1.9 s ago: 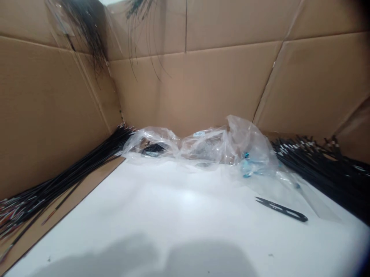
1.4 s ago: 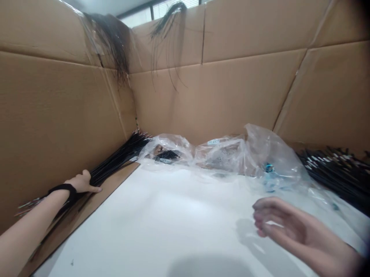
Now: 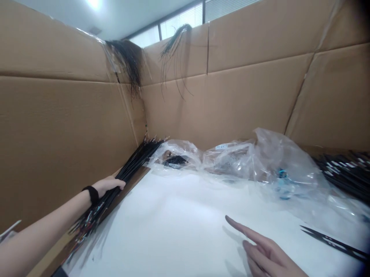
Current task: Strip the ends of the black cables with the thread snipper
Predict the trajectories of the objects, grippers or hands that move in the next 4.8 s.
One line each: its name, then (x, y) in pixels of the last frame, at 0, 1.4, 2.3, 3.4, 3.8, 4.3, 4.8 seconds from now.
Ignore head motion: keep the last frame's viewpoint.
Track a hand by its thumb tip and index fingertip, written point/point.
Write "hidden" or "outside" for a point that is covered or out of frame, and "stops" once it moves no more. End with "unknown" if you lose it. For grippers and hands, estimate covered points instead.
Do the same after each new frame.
black cable bundle with coloured wire ends: (120, 182) (195, 183) (215, 176) (203, 185) (195, 193) (195, 198) (199, 197)
left hand: (123, 186)/(119, 188) (203, 201)/(207, 188) (143, 180)/(145, 176) (200, 229)/(204, 193) (210, 194)/(207, 164) (205, 201)/(203, 162) (208, 225)/(201, 202)
right hand: (239, 240)/(227, 226) (186, 180)/(182, 178) (206, 170)/(207, 168) (216, 166)/(209, 161) (204, 180)/(204, 162) (194, 184)/(193, 170) (197, 180)/(201, 177)

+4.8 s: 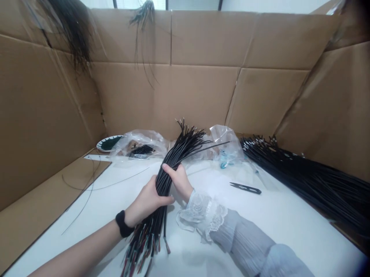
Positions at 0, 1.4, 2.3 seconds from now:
black cable bundle with coloured wire ends: (165, 178) (165, 185) (165, 187)
left hand: (173, 198)/(167, 182) (145, 259)/(150, 222) (147, 222)/(155, 204)
right hand: (163, 164)/(166, 161) (153, 201)/(151, 199) (149, 208)/(146, 206)

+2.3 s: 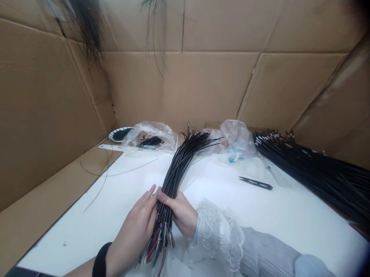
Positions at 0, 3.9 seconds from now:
black cable bundle with coloured wire ends: (173, 175) (164, 159)
left hand: (157, 206)/(164, 191) (94, 198)/(87, 223)
right hand: (158, 193)/(156, 191) (143, 170)/(143, 171)

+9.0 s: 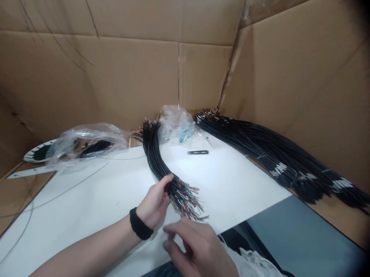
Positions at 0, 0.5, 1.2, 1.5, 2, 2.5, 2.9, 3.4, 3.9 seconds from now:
black cable bundle with coloured wire ends: (157, 165) (165, 164) (166, 164) (167, 163) (167, 163) (166, 164) stops
left hand: (174, 177)/(178, 181) (185, 175)/(184, 188) (186, 177)/(189, 179) stops
right hand: (171, 235)/(166, 226) (176, 203)/(181, 180) (185, 208)/(183, 208) (187, 211)/(184, 210) (193, 215)/(189, 213) (196, 212)/(196, 213) (198, 208)/(196, 207) (200, 205)/(198, 204) (196, 208)/(195, 208)

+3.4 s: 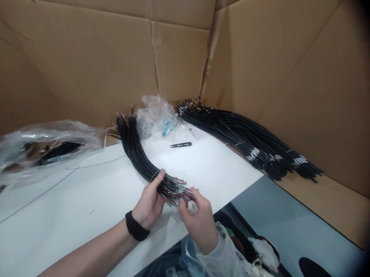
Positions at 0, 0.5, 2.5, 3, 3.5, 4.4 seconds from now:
black cable bundle with coloured wire ends: (142, 163) (142, 164) (129, 172) (127, 173) (124, 177) (87, 186)
thin wire tie: (155, 175) (153, 176) (133, 184) (131, 187) (129, 190) (85, 229)
left hand: (166, 173)/(171, 176) (166, 180)/(168, 180) (142, 190)/(143, 193) (143, 193)/(146, 195) (140, 194)/(147, 195) (93, 240)/(101, 216)
right hand: (181, 199)/(180, 198) (178, 203)/(177, 203) (161, 208)/(160, 208) (154, 193)/(152, 191) (138, 182)/(136, 184) (97, 137)/(97, 144)

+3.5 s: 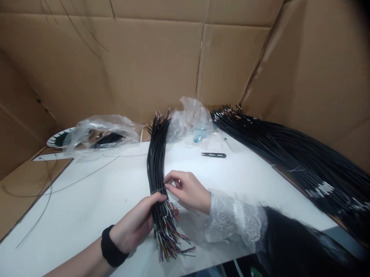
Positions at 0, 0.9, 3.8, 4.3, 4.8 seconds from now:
black cable bundle with coloured wire ends: (156, 175) (126, 175) hidden hidden hidden
black cable bundle with white labels: (272, 155) (272, 155) (274, 140) (302, 131) (272, 128)
thin wire tie: (158, 190) (119, 214) hidden hidden hidden
left hand: (168, 198)/(174, 201) (126, 230)/(133, 208) unknown
right hand: (168, 185)/(165, 186) (139, 132)/(137, 138) (281, 168)/(287, 157) (285, 153)/(287, 155) (257, 138)/(247, 144)

